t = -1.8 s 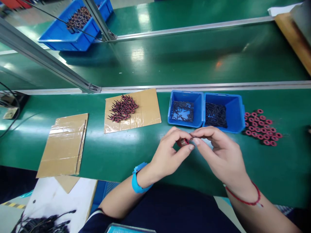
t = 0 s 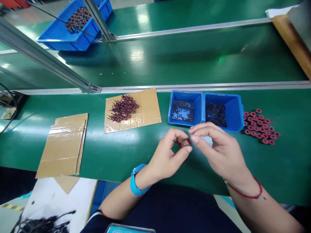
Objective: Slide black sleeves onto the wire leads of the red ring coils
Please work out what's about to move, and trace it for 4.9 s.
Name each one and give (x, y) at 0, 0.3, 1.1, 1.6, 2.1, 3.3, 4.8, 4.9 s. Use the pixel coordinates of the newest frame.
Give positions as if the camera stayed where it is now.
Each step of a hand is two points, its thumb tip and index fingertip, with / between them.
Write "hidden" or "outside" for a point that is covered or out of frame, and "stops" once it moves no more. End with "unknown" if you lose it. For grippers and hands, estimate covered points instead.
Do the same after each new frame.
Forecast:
red ring coil with wire leads: (186, 142) (187, 141) (184, 139) (183, 140) (181, 143) (157, 145) (165, 147) (163, 147)
small bunch of black sleeves: (190, 135) (191, 137) hidden hidden (185, 138) (161, 142) (166, 140) (164, 140)
left hand: (191, 148)/(188, 140) (191, 146)/(187, 140) (185, 142)/(186, 138) (183, 142)/(185, 139) (177, 138)/(184, 142) (155, 142)/(159, 144) (165, 147)/(168, 143) (162, 147)/(165, 143)
right hand: (191, 138)/(191, 141) (198, 136)/(194, 135) (201, 137)/(198, 137) (188, 140)/(190, 144) (188, 138)/(186, 136) (181, 113)/(182, 114) (178, 111)/(177, 104) (178, 111)/(177, 108)

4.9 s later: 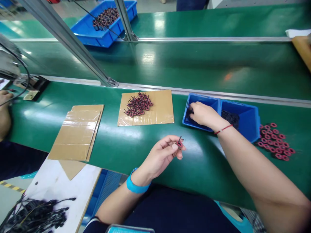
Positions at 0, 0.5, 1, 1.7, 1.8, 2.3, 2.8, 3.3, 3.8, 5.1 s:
red ring coil with wire leads: (180, 145) (182, 142) (190, 143) (188, 142) (186, 142) (176, 137) (187, 142) (187, 143) (174, 133) hidden
bunch of bare red ring coils: (275, 141) (275, 141) (275, 141) (275, 141) (275, 141) (275, 141) (275, 141) (275, 141) (275, 141) (266, 139)
small bunch of black sleeves: (181, 138) (183, 136) (191, 138) (189, 137) (186, 136) (177, 131) hidden hidden hidden hidden
left hand: (179, 145)/(181, 142) (183, 143)/(183, 141) (192, 144)/(191, 140) (189, 142)/(189, 139) (187, 142)/(188, 139) (179, 140)/(176, 136) (192, 145)/(184, 140) (192, 148)/(185, 141) (175, 136)/(172, 132) (232, 170)/(240, 158)
right hand: (191, 114)/(189, 111) (199, 112)/(198, 114) (207, 132)/(207, 133) (202, 124)/(197, 120) (198, 120)/(194, 116) (196, 112)/(194, 116) (204, 132)/(201, 133) (203, 140)/(196, 134) (198, 140)/(197, 131) outside/(285, 115)

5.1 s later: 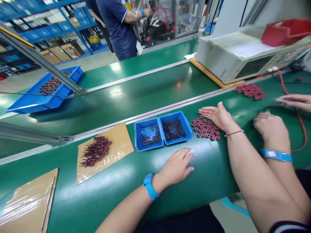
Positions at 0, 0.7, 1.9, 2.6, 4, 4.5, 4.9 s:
bunch of bare red ring coils: (206, 128) (203, 146) (162, 167) (166, 167) stops
blue bin with a few black sleeves: (149, 134) (150, 131) (142, 125) stops
blue bin with many black sleeves: (175, 127) (171, 118) (168, 119) stops
left hand: (192, 170)/(194, 155) (196, 133)/(186, 122) (148, 159)/(141, 149) (147, 173)/(146, 163) (156, 165)/(155, 159) stops
right hand: (219, 100)/(202, 109) (206, 116)/(192, 120) (190, 130)/(191, 122) (169, 123)/(167, 120) (159, 150)/(159, 151) stops

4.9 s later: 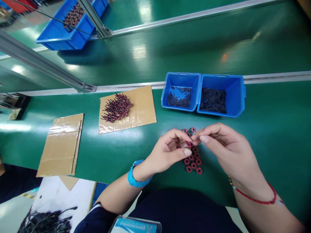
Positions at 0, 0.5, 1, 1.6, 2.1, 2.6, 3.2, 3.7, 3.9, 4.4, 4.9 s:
red ring coil with wire leads: (187, 146) (185, 142) (181, 139) (183, 143) (180, 136) (180, 138) (161, 126) (165, 128) (165, 128) (178, 137) (180, 137)
thin black sleeve: (192, 141) (191, 137) (189, 136) (187, 136) hidden hidden hidden hidden hidden hidden hidden
small bunch of black sleeves: hidden hidden hidden hidden hidden hidden hidden (183, 102) (186, 99) (190, 126) (189, 129)
left hand: (194, 152)/(190, 143) (190, 149)/(192, 139) (185, 143)/(186, 135) (190, 149)/(186, 133) (186, 140)/(180, 134) (186, 142)/(181, 136) (166, 126)/(163, 122) (169, 128)/(166, 124) (170, 128)/(168, 125) (182, 137)/(183, 133) (183, 139)/(184, 134)
right hand: (199, 136)/(199, 138) (194, 138)/(193, 138) (194, 141)/(185, 134) (195, 136)/(190, 137) (201, 132)/(200, 135) (201, 115)/(199, 117) (183, 109)/(180, 104) (184, 101)/(181, 102) (186, 102)/(185, 101) (190, 122)/(192, 122) (191, 127)/(191, 127)

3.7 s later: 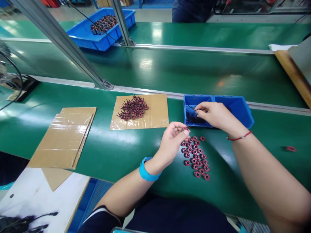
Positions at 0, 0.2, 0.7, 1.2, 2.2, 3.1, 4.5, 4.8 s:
red ring coil with wire leads: (187, 130) (187, 131) (197, 140) (199, 141) (196, 138) (198, 140) (145, 115) (146, 115)
small bunch of black sleeves: (196, 113) (201, 110) (209, 132) (208, 134) (206, 136) (208, 135) hidden hidden
left hand: (189, 131)/(185, 128) (190, 132)/(186, 129) (201, 140)/(199, 138) (202, 142)/(201, 139) (199, 139)/(194, 134) (200, 138)/(199, 140) (145, 118)/(143, 111) (168, 139)/(169, 130)
right hand: (197, 112)/(194, 113) (201, 112)/(200, 112) (209, 129)/(211, 129) (210, 133)/(210, 132) (208, 134)/(205, 133) (212, 133)/(211, 133) (216, 119)/(214, 120) (217, 118)/(213, 119)

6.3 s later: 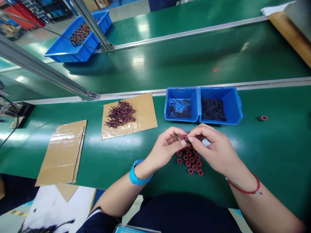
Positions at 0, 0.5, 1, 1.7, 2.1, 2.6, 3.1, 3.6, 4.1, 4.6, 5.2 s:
small bunch of black sleeves: (189, 137) (189, 134) (189, 135) (190, 134) (189, 136) (189, 137) (190, 134) (189, 137) (194, 132) stops
left hand: (189, 142)/(186, 136) (179, 135)/(182, 133) (184, 139)/(184, 136) (180, 132)/(186, 135) (182, 133)/(186, 137) (182, 134)/(186, 138) (180, 132)/(188, 142) (184, 134)/(189, 146) (183, 135)/(184, 135) (185, 136)/(184, 135) (186, 139)/(185, 136)
right hand: (189, 137)/(188, 143) (191, 133)/(191, 134) (189, 136)/(190, 139) (192, 134)/(190, 135) (190, 136)/(187, 137) (189, 136)/(188, 140) (192, 133)/(191, 134) (190, 136)/(190, 140) (200, 128)/(200, 128) (199, 129)/(199, 130) (196, 131)/(196, 133)

